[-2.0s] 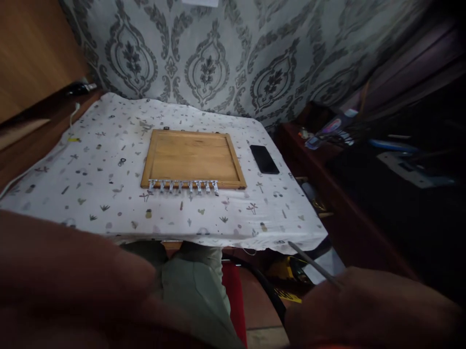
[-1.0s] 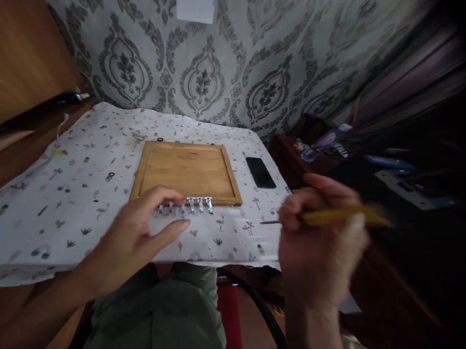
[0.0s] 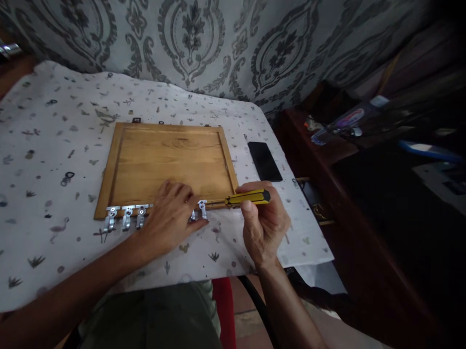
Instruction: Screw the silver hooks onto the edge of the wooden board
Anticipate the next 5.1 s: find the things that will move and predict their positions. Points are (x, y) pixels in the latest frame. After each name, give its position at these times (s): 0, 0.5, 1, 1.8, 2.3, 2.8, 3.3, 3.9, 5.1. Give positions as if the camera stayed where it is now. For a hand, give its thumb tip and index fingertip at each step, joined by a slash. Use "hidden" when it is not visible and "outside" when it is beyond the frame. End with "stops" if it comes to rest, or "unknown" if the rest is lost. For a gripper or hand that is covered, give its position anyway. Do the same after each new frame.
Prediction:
yellow and black screwdriver: (239, 200) (229, 197) (223, 190) (219, 188) (221, 190) (232, 192) (225, 191) (219, 191) (224, 192)
right hand: (243, 198)/(238, 194) (231, 193)/(225, 191) (216, 187)/(220, 193) (209, 184)/(216, 191) (217, 186)/(215, 177) (234, 182)/(233, 188) (220, 184)/(224, 188) (214, 188)/(214, 189) (220, 185)/(227, 193)

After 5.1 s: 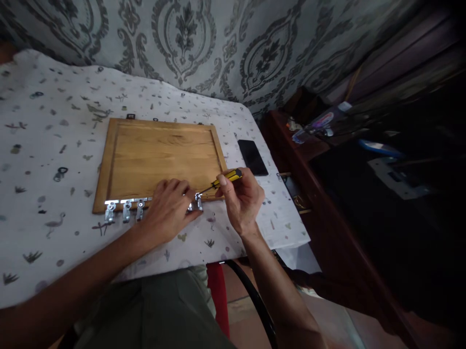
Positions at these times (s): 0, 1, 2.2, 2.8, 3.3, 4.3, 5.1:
yellow and black screwdriver: (221, 182) (216, 182) (249, 194) (239, 194) stops
silver metal hook: hidden hidden hidden hidden hidden (188, 241) (218, 205)
left hand: (199, 208)/(195, 197) (198, 211)/(193, 196) (197, 212)/(189, 200) (119, 155)/(123, 155) unknown
right hand: (217, 176)/(223, 183) (205, 178)/(216, 188) (246, 176)/(250, 193) (242, 183)/(239, 182) (248, 183)/(243, 185) (203, 259)/(192, 251) (220, 211)/(218, 220)

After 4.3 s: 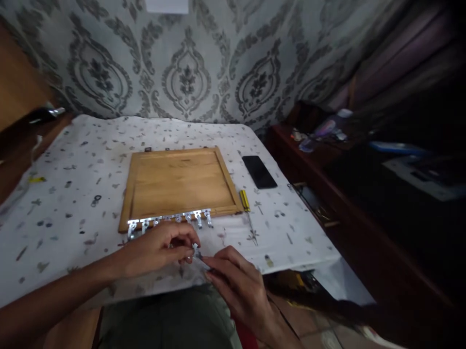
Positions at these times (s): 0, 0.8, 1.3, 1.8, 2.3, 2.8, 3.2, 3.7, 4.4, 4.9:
silver metal hook: (197, 252) (225, 220) (220, 216) stops
left hand: (194, 252)/(197, 251) (190, 199)/(194, 202) (189, 198)/(193, 202) (206, 203)/(211, 211) (201, 207)/(210, 218) (201, 208)/(208, 221) (196, 209)/(213, 217) (201, 217)/(212, 219) (201, 223)/(212, 217) (201, 226)/(212, 218)
right hand: (211, 269)/(201, 261) (227, 225)/(227, 234) (222, 222)/(222, 229) (220, 220)/(219, 226) (220, 220)/(221, 228) (220, 223)/(217, 226) stops

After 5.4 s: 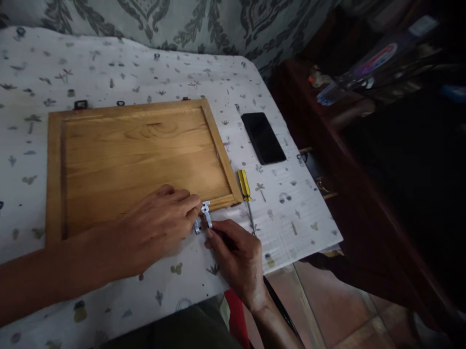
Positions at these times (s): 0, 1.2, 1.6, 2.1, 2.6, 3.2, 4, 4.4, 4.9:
left hand: (180, 232)/(189, 224) (186, 231)/(199, 219) (183, 221)/(200, 220) (184, 224)/(203, 218) (181, 220)/(198, 216) (177, 211)/(200, 210) (1, 146)/(29, 141) (37, 107)/(27, 96) (66, 100)/(59, 86)
right hand: (208, 229)/(203, 230) (223, 219)/(212, 206) (224, 222)/(211, 210) (222, 220)/(216, 199) (220, 221)/(212, 204) (218, 221)/(209, 207) (216, 219)/(214, 201) stops

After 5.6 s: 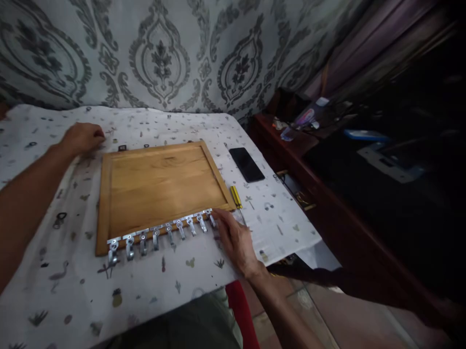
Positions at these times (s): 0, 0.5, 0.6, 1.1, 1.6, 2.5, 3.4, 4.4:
small screw: hidden (111, 127) (144, 140) (213, 206) (212, 210) (210, 210) hidden hidden

